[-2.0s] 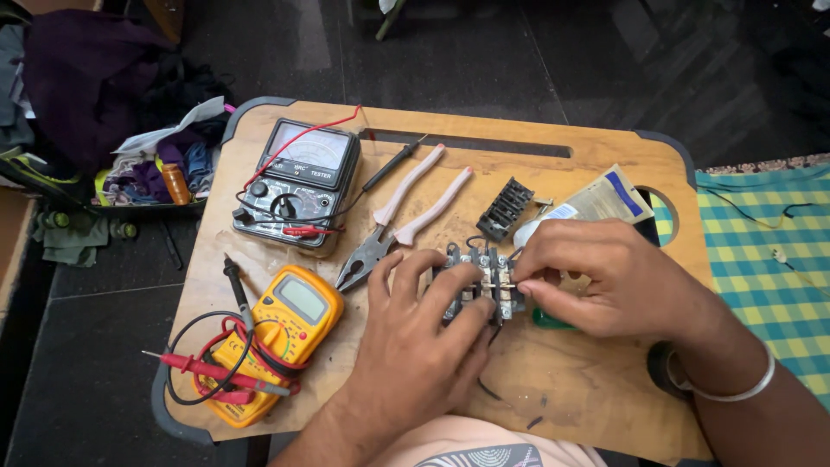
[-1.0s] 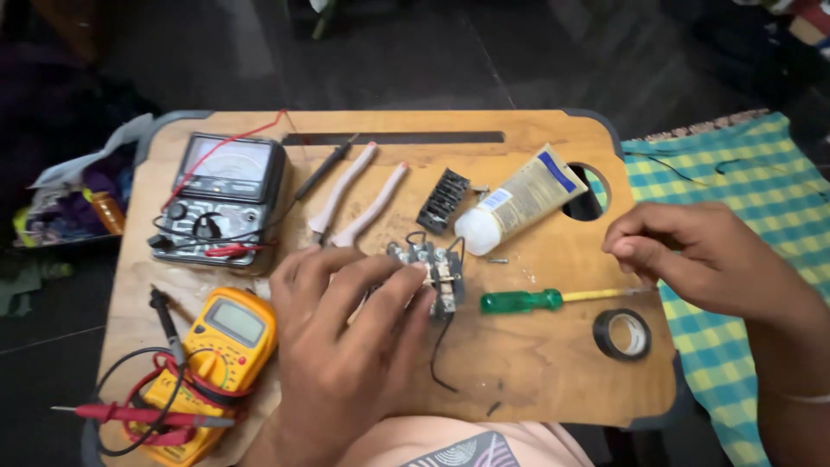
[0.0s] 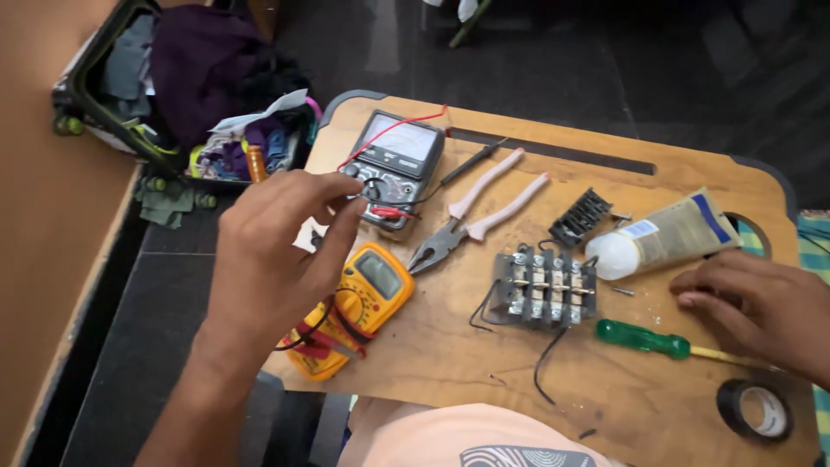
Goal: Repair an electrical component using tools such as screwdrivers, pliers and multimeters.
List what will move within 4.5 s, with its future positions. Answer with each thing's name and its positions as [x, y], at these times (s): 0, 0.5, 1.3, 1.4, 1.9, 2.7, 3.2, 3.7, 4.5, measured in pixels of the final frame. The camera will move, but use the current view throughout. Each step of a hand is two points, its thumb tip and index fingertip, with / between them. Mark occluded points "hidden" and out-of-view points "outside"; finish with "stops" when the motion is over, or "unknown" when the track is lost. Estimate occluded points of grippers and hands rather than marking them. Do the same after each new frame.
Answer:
green-handled screwdriver with yellow shaft: [687, 349] [687, 349] [687, 349] [687, 349] [724, 333] [792, 303] [692, 178] [674, 179] [676, 177]
left hand: [355, 202]/[350, 187] [367, 205]/[361, 188] [473, 278]/[481, 252] [523, 310]/[529, 284] [558, 308]/[559, 261] [555, 333]/[563, 265] [556, 336]/[547, 245] stops
right hand: [675, 302]/[677, 288] [676, 305]/[676, 290] [739, 277]/[743, 262] [726, 273]/[731, 260] [587, 300]/[571, 270] [787, 298]/[795, 261] [787, 109]/[753, 107] [755, 110]/[725, 104] [758, 106]/[724, 105]

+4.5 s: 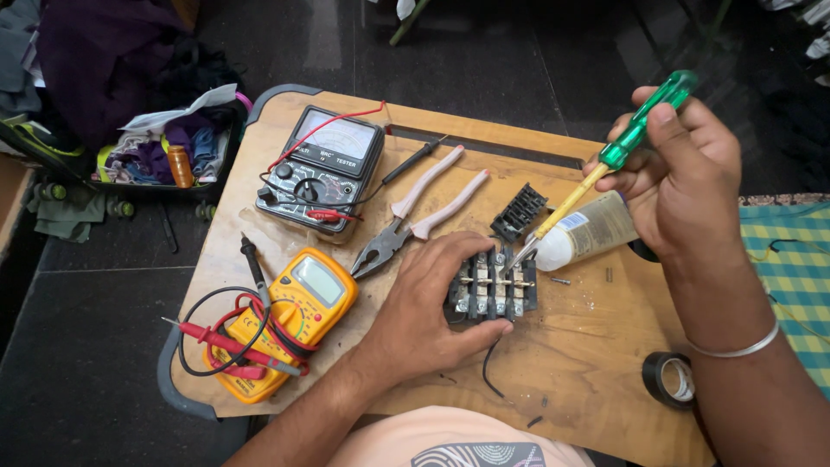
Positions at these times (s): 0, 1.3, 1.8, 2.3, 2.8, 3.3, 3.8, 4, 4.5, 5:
green-handled screwdriver with yellow shaft: [600, 170] [740, 236] [770, 275] [769, 292] [781, 292] [679, 180] [621, 175] [616, 174] stops
left hand: [501, 332]/[487, 243] [500, 331]/[488, 244] [502, 332]/[489, 243] [503, 332]/[490, 244] [502, 332]/[490, 244] [506, 333]/[493, 247] [523, 328]/[517, 261] [523, 305]/[518, 280] [528, 296]/[523, 277] [525, 294]/[522, 263]
right hand: [666, 103]/[638, 102] [827, 207]/[810, 203] outside/[812, 267] outside/[817, 287] outside/[820, 283] [786, 124]/[764, 115] [687, 100]/[671, 114] [677, 101]/[668, 113] [666, 103]/[658, 116] [662, 107]/[666, 113]

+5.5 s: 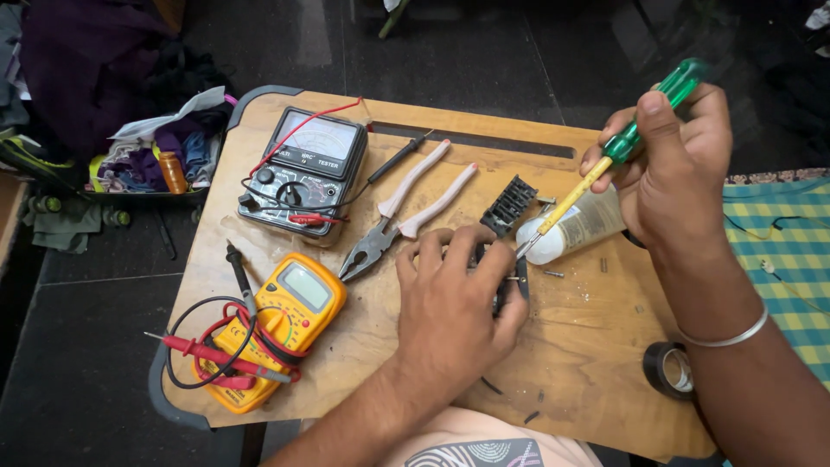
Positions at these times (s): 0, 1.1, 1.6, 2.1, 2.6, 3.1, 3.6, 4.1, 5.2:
green-handled screwdriver with yellow shaft: [606, 163] [653, 149] [679, 129] [688, 132] [611, 168] [602, 172] [600, 171] [616, 162] [655, 191]
left hand: [512, 293]/[507, 259] [525, 252]/[522, 242] [653, 325]/[653, 326] [635, 290]/[637, 294] [483, 292]/[473, 248] [508, 333]/[493, 256] stops
right hand: [657, 92]/[659, 97] [727, 83]/[714, 103] [758, 85]/[761, 84] [768, 83]/[774, 81] [670, 96]/[669, 102] [648, 101]/[646, 107] [646, 101]/[648, 101] [672, 90]/[665, 100] [662, 133]/[682, 109]

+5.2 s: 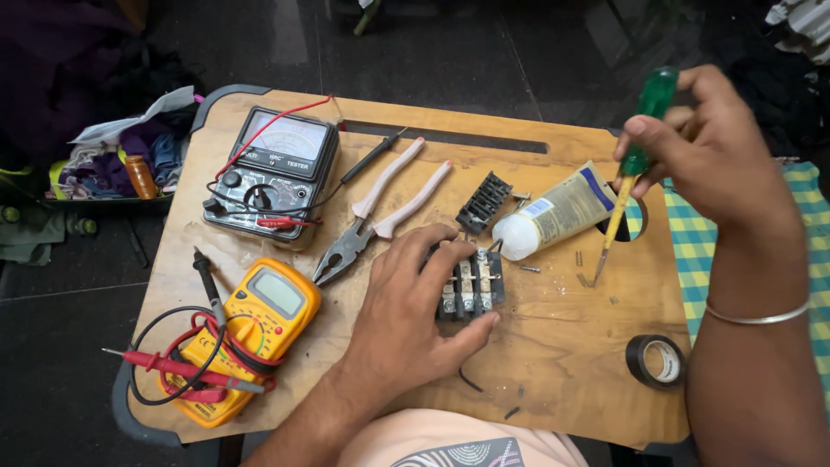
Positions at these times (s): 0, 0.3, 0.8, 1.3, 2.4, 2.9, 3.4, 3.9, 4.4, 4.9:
green-handled screwdriver with yellow shaft: [629, 179] [647, 170] [614, 183] [671, 162] [587, 167] [559, 168] [547, 168] [550, 171] [573, 163] [597, 158]
left hand: [487, 322]/[467, 249] [488, 322]/[469, 248] [487, 322]/[468, 248] [487, 324]/[468, 248] [487, 328]/[463, 254] [470, 329]/[440, 244] [441, 294]/[438, 271] [443, 290]/[434, 268] [445, 289]/[441, 268] [447, 291]/[444, 262]
right hand: [634, 121]/[653, 97] [659, 106]/[678, 90] [600, 136]/[622, 114] [700, 79]/[722, 66] [647, 95]/[638, 94] [623, 96]/[610, 109] [595, 95]/[586, 104] [599, 104]/[601, 102] [647, 105]/[642, 95] [681, 107]/[666, 103]

